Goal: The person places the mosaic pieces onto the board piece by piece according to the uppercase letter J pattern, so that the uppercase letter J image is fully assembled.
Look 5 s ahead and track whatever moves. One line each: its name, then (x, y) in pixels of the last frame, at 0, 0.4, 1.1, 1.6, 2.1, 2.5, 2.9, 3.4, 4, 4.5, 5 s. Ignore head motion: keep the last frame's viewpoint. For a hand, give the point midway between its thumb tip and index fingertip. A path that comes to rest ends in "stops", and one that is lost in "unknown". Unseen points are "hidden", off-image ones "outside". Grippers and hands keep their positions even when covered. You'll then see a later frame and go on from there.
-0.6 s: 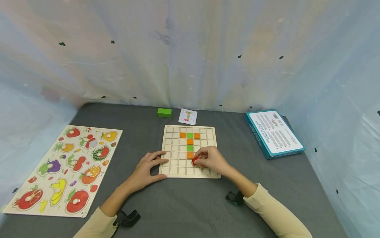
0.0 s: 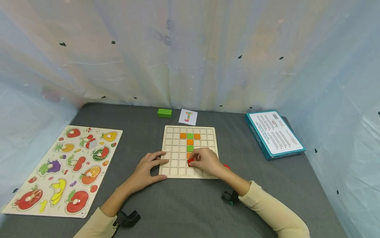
red quarter-circle mosaic piece: (227, 167) (227, 167) (227, 167) (227, 167) (227, 167) (226, 167) (225, 167) (225, 165) (188, 157) (182, 161) (183, 162)
right hand: (187, 164) (186, 165) (187, 164) (187, 179) (189, 177) (218, 164) (221, 169) (220, 167) (185, 159) (178, 162) (177, 162)

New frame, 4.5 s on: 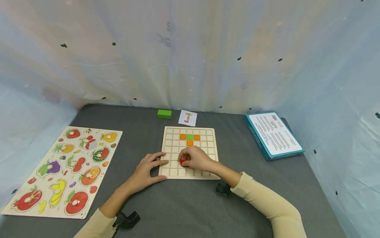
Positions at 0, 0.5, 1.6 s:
right hand: (178, 163) (177, 163) (179, 173)

